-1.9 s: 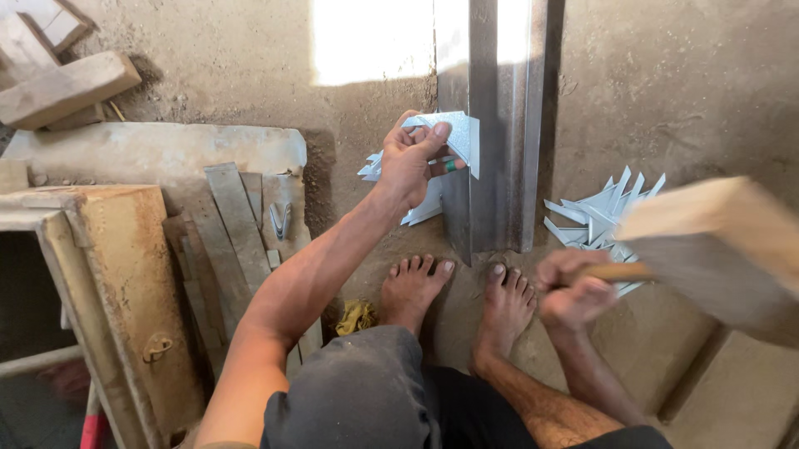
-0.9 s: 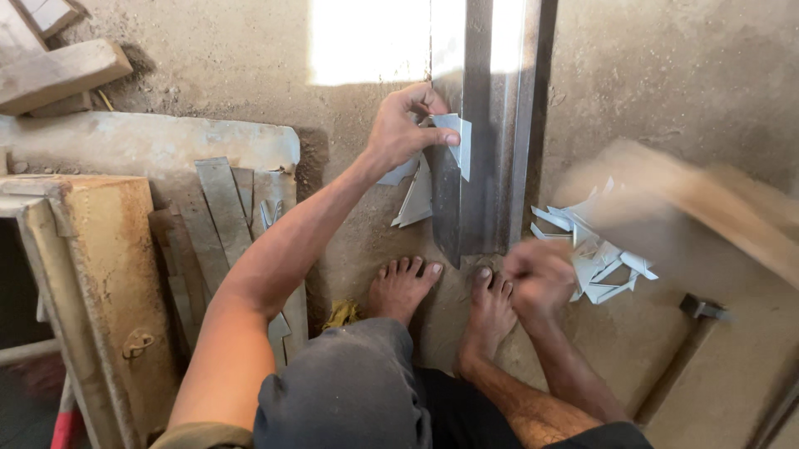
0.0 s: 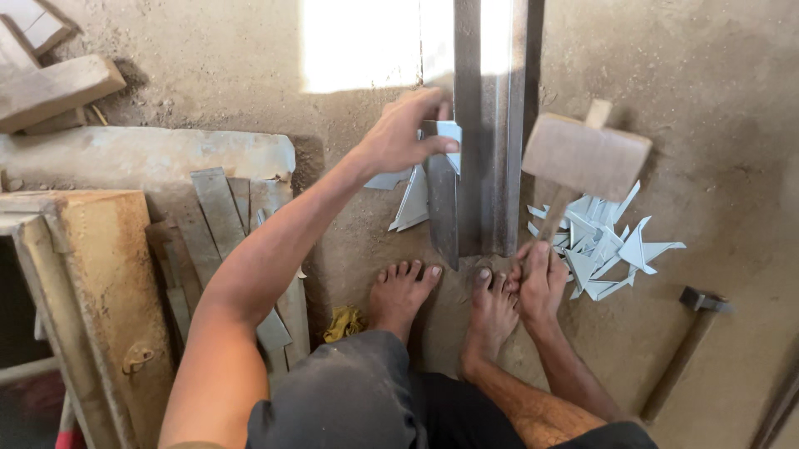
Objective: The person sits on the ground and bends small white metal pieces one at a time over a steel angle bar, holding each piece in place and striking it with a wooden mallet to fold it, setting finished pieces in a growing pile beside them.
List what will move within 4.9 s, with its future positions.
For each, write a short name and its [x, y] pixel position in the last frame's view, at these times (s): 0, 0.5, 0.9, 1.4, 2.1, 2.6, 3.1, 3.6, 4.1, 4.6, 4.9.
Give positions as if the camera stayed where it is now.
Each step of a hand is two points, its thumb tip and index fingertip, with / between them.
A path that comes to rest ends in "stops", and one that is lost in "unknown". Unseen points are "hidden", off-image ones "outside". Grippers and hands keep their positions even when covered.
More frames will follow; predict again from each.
wooden mallet: [584, 158] [659, 204] [555, 210] [587, 242] [519, 259] [538, 252] [540, 249] [543, 231] [650, 339] [567, 239] [557, 247]
white triangular metal piece: [448, 141] [509, 183] [508, 194] [507, 214] hidden hidden hidden hidden hidden hidden hidden
white triangular metal piece: hidden [395, 190] [395, 190] [395, 190] [420, 214] [452, 243] [464, 243] [466, 245] stops
left hand: [463, 148]/[443, 125] [482, 212]/[489, 198] [478, 227]/[486, 208] [482, 242]/[488, 224] [414, 237]/[416, 227] [447, 247]/[438, 237] [462, 247]/[467, 230] [462, 247]/[469, 235] [465, 252]/[468, 236] [467, 246]/[469, 235] [471, 249]/[461, 239]
right hand: [542, 240]/[518, 254] [586, 272]/[578, 255] [546, 283]/[549, 282] [561, 301]/[567, 288] [522, 328]/[523, 330] [536, 335]/[530, 320] [535, 324]/[530, 316] [545, 315]/[544, 309] [572, 357]/[559, 348] [549, 324]/[540, 335] [544, 328]/[540, 325]

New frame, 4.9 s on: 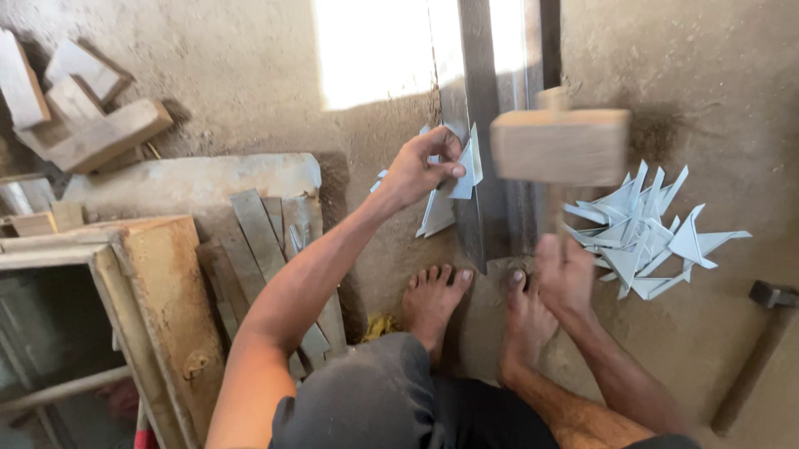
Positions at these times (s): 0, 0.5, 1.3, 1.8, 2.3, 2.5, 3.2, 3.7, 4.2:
wooden mallet: [559, 148] [625, 147] [663, 156] [645, 187] [644, 202] [607, 200] [605, 237] [604, 218] [675, 294]
white triangular metal piece: [466, 170] [469, 171] [530, 157] [533, 167] [533, 175] [532, 177] [513, 324] [467, 188] [465, 189]
left hand: [466, 170]/[455, 160] [466, 169]/[454, 163] [511, 128]/[508, 119] [526, 151]/[509, 128] [523, 159]/[508, 144] [524, 161]/[506, 147] [511, 297]/[513, 287] [453, 184]/[448, 178] [452, 181]/[446, 174]
right hand: [552, 246]/[551, 250] [573, 244]/[553, 258] [629, 267]/[633, 248] [605, 280]/[613, 269] [605, 296]/[610, 278] [598, 288]/[613, 269] [547, 337]/[531, 318] [613, 313]/[622, 299] [589, 329]/[588, 324]

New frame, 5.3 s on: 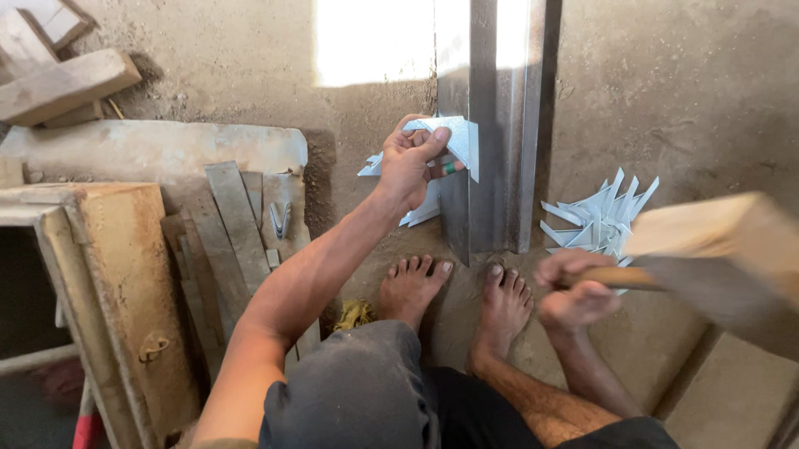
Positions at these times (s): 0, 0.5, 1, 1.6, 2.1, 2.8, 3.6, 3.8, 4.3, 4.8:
wooden mallet: [722, 268] [564, 128] [746, 285] [687, 180] [596, 152] [565, 172] [642, 206] [606, 243] [492, 197] [508, 186]
white triangular metal piece: [457, 138] [450, 139] [460, 146] [455, 145] [521, 166] [510, 167] [529, 178] hidden hidden hidden
white triangular metal piece: [401, 168] [401, 168] [401, 168] [401, 168] [401, 168] [401, 168] [401, 168] [401, 168] [389, 157] [416, 181]
left hand: [444, 129]/[437, 126] [440, 135]/[435, 131] [460, 139]/[446, 123] [460, 145]/[447, 128] [493, 168]/[517, 142] [484, 191]/[492, 170] [490, 212]/[511, 191] [479, 206]/[496, 194] [377, 170]/[371, 153] [415, 170]/[418, 163]
right hand: [587, 272]/[563, 265] [531, 226]/[523, 248] [645, 305]/[594, 270] [579, 243]/[540, 246] [558, 233]/[548, 226] [548, 260]/[555, 244] [584, 278]/[586, 263] [552, 296]/[548, 280] [490, 270]/[493, 264] [500, 271]/[501, 259]

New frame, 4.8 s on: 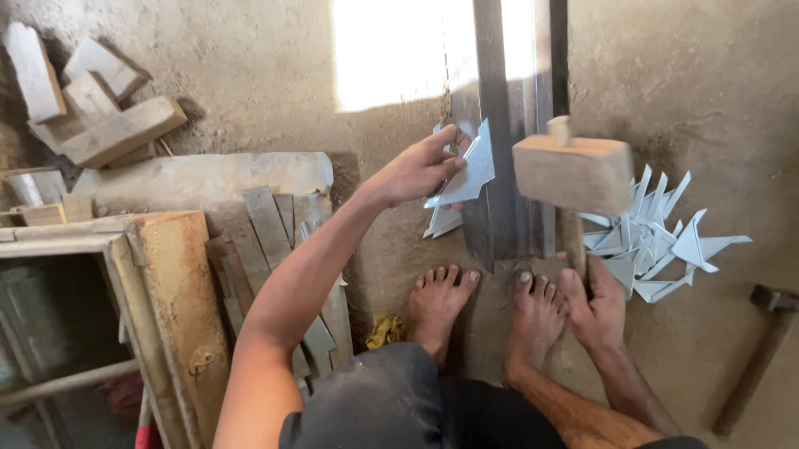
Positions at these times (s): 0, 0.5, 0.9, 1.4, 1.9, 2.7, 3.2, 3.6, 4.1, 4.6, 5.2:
wooden mallet: [572, 173] [561, 159] [673, 198] [569, 150] [645, 158] [746, 237] [686, 210] [604, 152] [711, 158] [597, 169] [606, 177]
white triangular metal piece: [469, 172] [470, 167] [469, 167] [469, 169] [469, 169] [478, 170] [479, 172] [480, 166] [534, 154] stops
left hand: [464, 163]/[466, 157] [469, 166]/[472, 146] [468, 166]/[471, 150] [467, 165]/[470, 152] [467, 168]/[469, 151] [474, 175]/[463, 168] [478, 173]/[461, 163] [486, 188]/[469, 188] [521, 136]/[509, 131] [512, 140]/[506, 142] [514, 136]/[508, 138]
right hand: [565, 270]/[564, 257] [558, 251]/[551, 248] [582, 254]/[574, 248] [571, 246]/[563, 258] [581, 252]/[570, 264] [633, 279]/[598, 273] [576, 263]/[562, 277] [574, 249]/[560, 270] [640, 264]/[638, 246] [594, 267]/[590, 258] [591, 267]/[602, 255]

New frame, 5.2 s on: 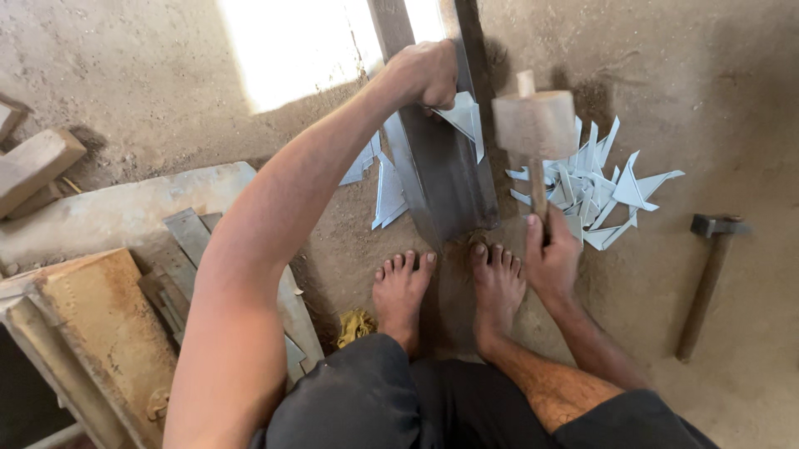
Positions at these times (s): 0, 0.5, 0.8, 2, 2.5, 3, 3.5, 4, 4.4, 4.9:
wooden mallet: [534, 125] [525, 136] [525, 136] [500, 139] [520, 125] [545, 93] [634, 137] [685, 227] [649, 92] [525, 75]
white triangular metal piece: [464, 118] [483, 231] [403, 143] [396, 127] [398, 127] [397, 124] [399, 124] [402, 124] [402, 124] [395, 121]
left hand: [438, 97]/[433, 100] [459, 255]/[457, 225] [398, 150]/[396, 156] [380, 122]/[379, 123] [382, 122]/[380, 122] [382, 120]/[384, 120] [383, 118]/[389, 120] [400, 124]/[381, 100] [406, 126]/[391, 110] [405, 126]/[387, 104]
right hand: [534, 218]/[543, 204] [496, 244]/[485, 240] [511, 207]/[535, 175] [505, 215]/[512, 218] [499, 212]/[500, 216] [512, 200]/[504, 219] [538, 209]/[506, 218] [676, 255]/[603, 231] [550, 197]/[512, 213] [518, 183]/[509, 212]

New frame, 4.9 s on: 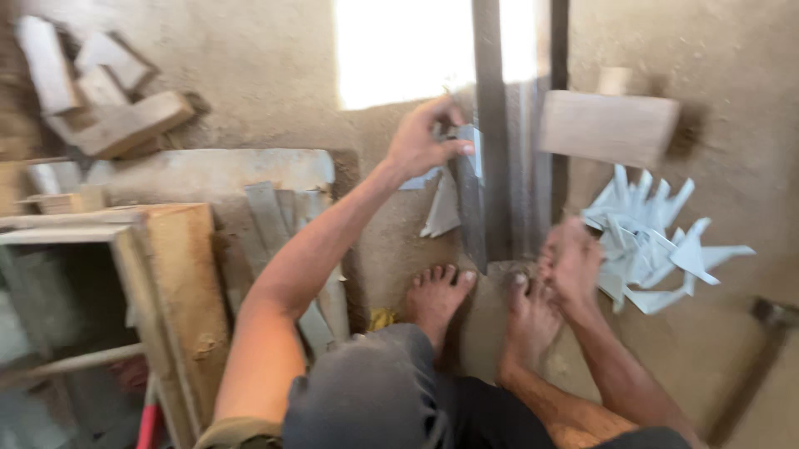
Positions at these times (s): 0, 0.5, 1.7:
wooden mallet: [608, 127] hidden [639, 188]
white triangular metal piece: [469, 147] [562, 123] [538, 167]
left hand: [478, 153]/[466, 130] [539, 158]/[555, 126] [508, 196]/[517, 173]
right hand: [577, 230]/[560, 257] [616, 219]/[608, 217] [596, 256]/[591, 250]

